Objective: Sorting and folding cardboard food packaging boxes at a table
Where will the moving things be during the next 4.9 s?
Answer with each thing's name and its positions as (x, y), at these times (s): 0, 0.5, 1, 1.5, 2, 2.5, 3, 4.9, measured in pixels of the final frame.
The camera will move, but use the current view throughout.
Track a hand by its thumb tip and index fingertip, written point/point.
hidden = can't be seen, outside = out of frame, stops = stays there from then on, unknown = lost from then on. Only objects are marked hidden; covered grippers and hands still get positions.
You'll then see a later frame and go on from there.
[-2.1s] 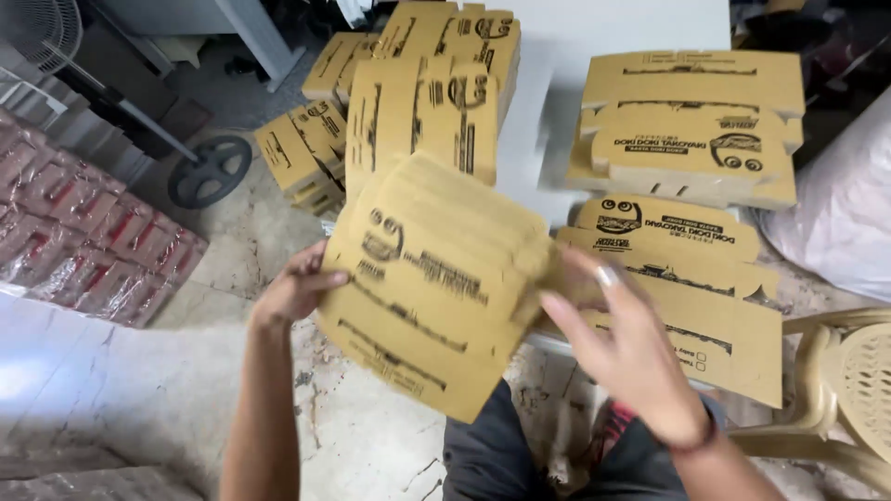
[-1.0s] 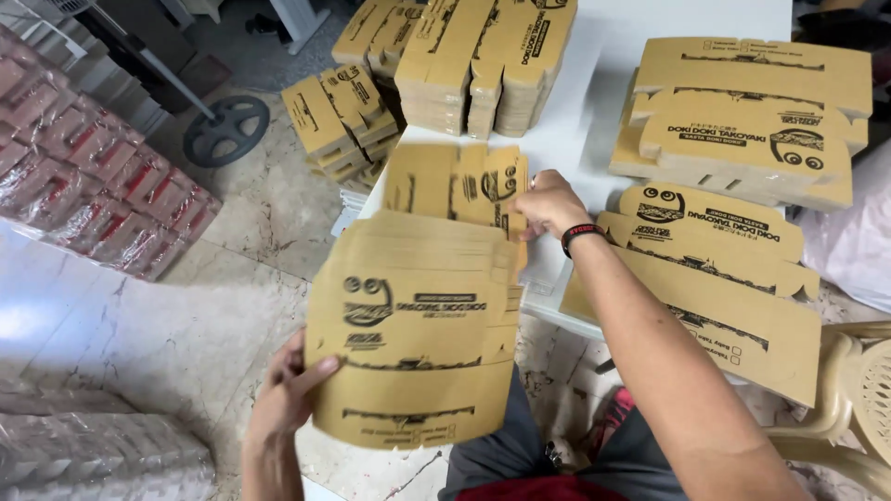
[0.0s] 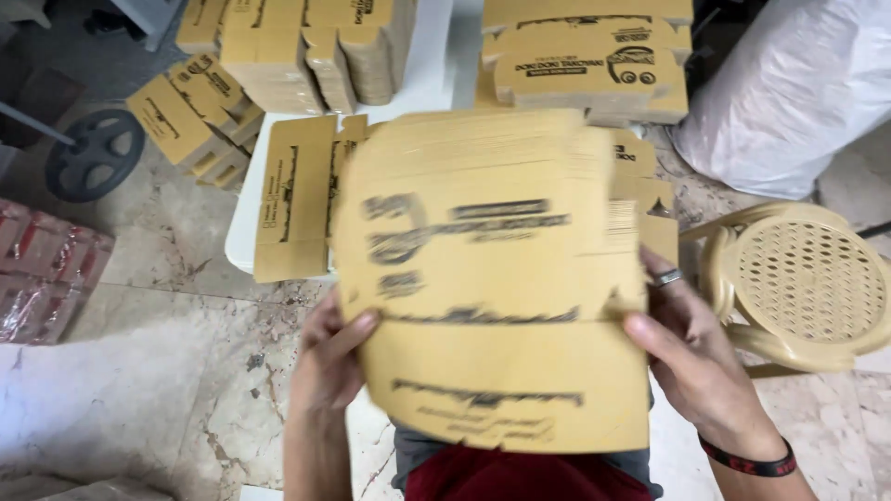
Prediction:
thick bunch of flat printed kraft box blanks: (494, 285) (569, 232) (602, 311) (585, 180) (558, 181) (553, 171) outside (590, 20)
left hand: (375, 318)/(377, 270) (495, 226)/(453, 205) (491, 326)/(475, 286) (455, 246)/(429, 185) (453, 235)/(418, 177) (458, 232)/(426, 180) (507, 13)/outside outside
right hand: (630, 324)/(632, 244) (660, 214)/(696, 196) (679, 309)/(694, 305) (673, 226)/(736, 164) (627, 201)/(658, 177) (655, 217)/(662, 189) outside (500, 229)/(507, 203)

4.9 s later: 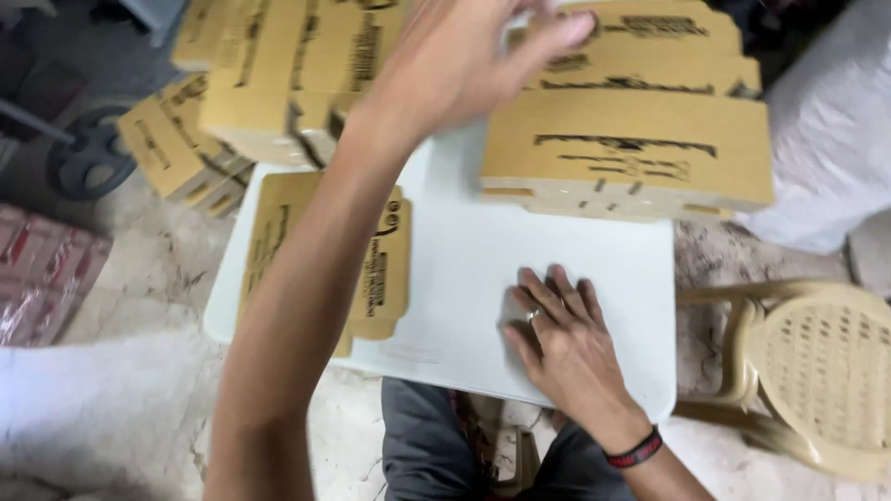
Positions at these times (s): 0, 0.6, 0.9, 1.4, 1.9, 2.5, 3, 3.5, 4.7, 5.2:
bunch of flat printed kraft box blanks: hidden (329, 38) (329, 38) (329, 38) (300, 25) (313, 189) (332, 262) (338, 285) (431, 294) (497, 305)
left hand: (581, 39)/(563, 24) (251, 67)/(218, 61) (278, 73)/(208, 36) (289, 74)/(217, 37) (258, 37)/(211, 2) (221, 255)/(223, 237) (255, 286)/(189, 272) (285, 362)/(278, 355) (295, 378)/(302, 413) (288, 96)/(241, 76)
right hand: (506, 329)/(516, 297) (422, 342)/(419, 289) (420, 346)/(422, 285) (425, 342)/(428, 285) (424, 339)/(426, 283) (506, 225)/(432, 214) (391, 276)/(427, 246) (387, 267)/(415, 243) (413, 333)/(459, 310) (502, 285)/(527, 280)

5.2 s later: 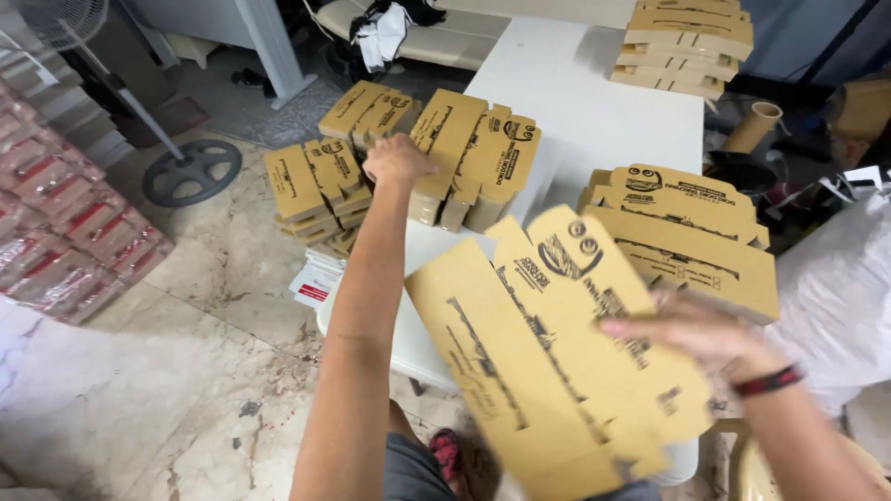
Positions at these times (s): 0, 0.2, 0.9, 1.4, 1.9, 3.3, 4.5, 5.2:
bunch of flat printed kraft box blanks: (557, 355) (502, 380) (479, 338) (479, 345) (472, 335) (505, 296) outside outside
small bunch of flat printed kraft box blanks: (471, 146) (471, 146) (472, 138) (415, 216) (468, 332) hidden hidden hidden
left hand: (431, 172)/(401, 152) (430, 177)/(394, 148) (435, 159)/(405, 143) (348, 241)/(341, 231) (419, 368)/(380, 366) (434, 326)/(409, 274) (444, 493)/(455, 444) (462, 453)/(448, 469)
right hand: (587, 322)/(596, 330) (544, 356)/(543, 368) (518, 329)/(516, 328) (511, 316)/(527, 329) (498, 322)/(513, 318) (482, 290)/(528, 267) (537, 422)/(530, 419) (458, 500)/(494, 490)

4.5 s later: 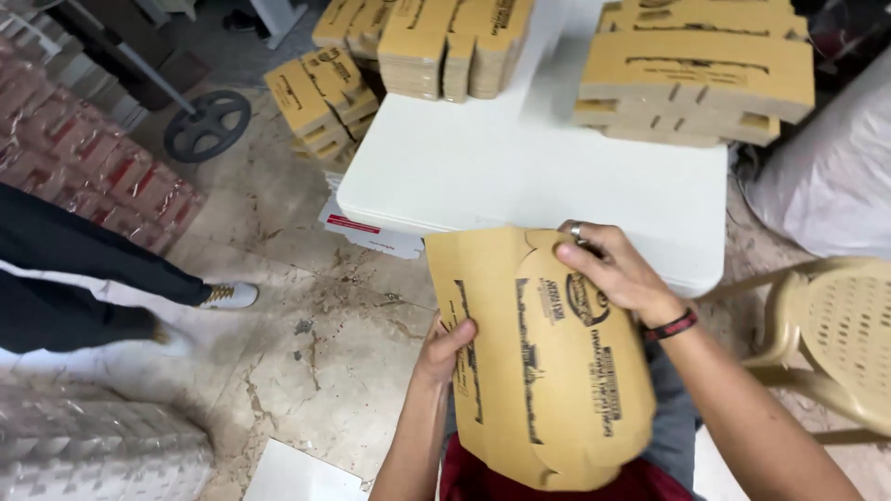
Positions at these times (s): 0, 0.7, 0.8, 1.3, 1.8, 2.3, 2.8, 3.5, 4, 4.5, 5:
bunch of flat printed kraft box blanks: (543, 355) (515, 375) (521, 379) (504, 378) (500, 378) (494, 384) (501, 383) (499, 376) stops
left hand: (475, 319)/(481, 282) (489, 293)/(480, 317) (465, 287)/(476, 327) (432, 291)/(444, 325) (390, 313)/(413, 351) (380, 320)/(407, 362) (381, 321)/(406, 364) (388, 316)/(411, 358) (392, 315)/(412, 358) stops
right hand: (558, 247)/(552, 251) (489, 326)/(523, 320) (484, 339)/(517, 321) (476, 348)/(508, 325) (567, 397)/(543, 376) (550, 400)/(527, 386) (552, 377)/(525, 337) (546, 405)/(522, 361) (550, 369)/(522, 361) (546, 404)/(521, 357) (545, 366)/(520, 357)

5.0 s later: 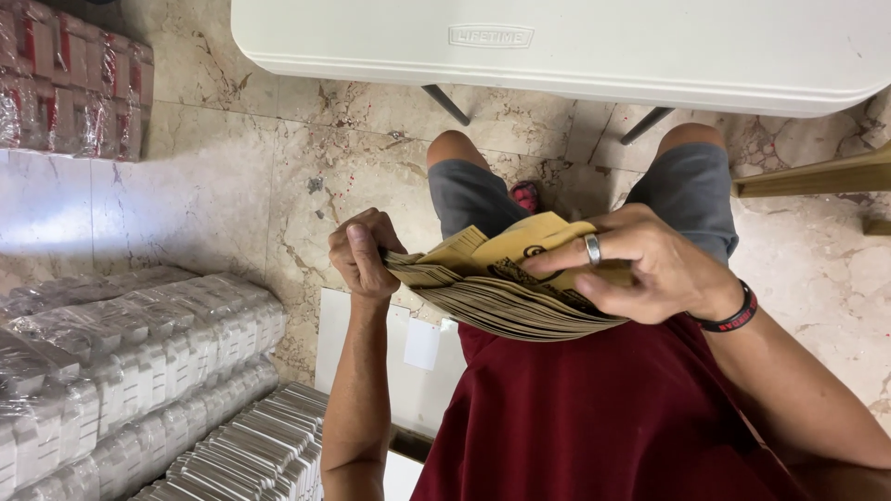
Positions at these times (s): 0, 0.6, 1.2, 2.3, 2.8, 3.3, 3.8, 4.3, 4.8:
right hand: (568, 278)/(532, 265) (566, 324)/(528, 258) (563, 263)/(529, 261) (550, 333)/(525, 251) (550, 303)/(527, 244) (547, 318)/(528, 235) (548, 309)/(529, 238) (556, 277)/(514, 240) (539, 318)/(513, 245)

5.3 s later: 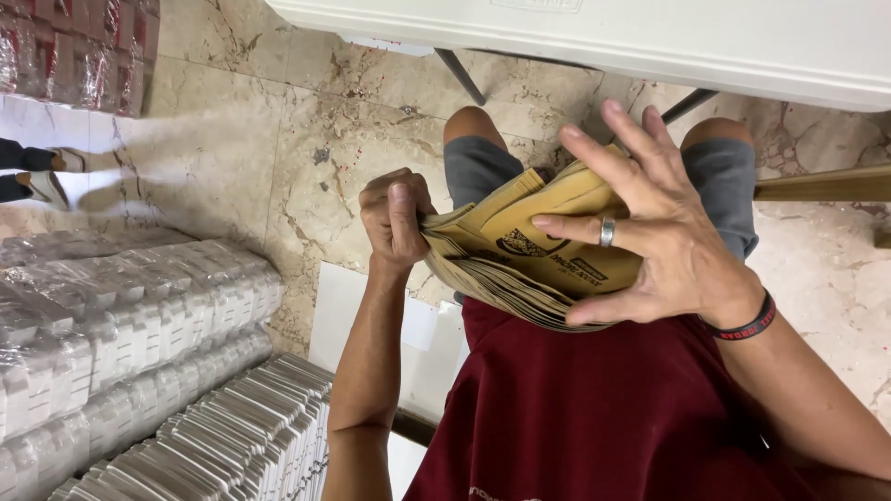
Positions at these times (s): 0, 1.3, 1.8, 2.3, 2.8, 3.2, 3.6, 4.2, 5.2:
left hand: (398, 181)/(425, 224) (405, 180)/(429, 223) (402, 189)/(428, 228) (406, 187)/(426, 228) (408, 191)/(424, 229) (405, 200)/(428, 238) (405, 199)/(430, 239) (412, 191)/(430, 230) (474, 190)/(466, 217)
right hand: (561, 323)/(535, 225) (554, 332)/(531, 223) (556, 311)/(533, 230) (552, 319)/(524, 238) (545, 327)/(523, 239) (545, 329)/(521, 245) (548, 313)/(523, 246) (534, 339)/(517, 241) (570, 239)/(593, 108)

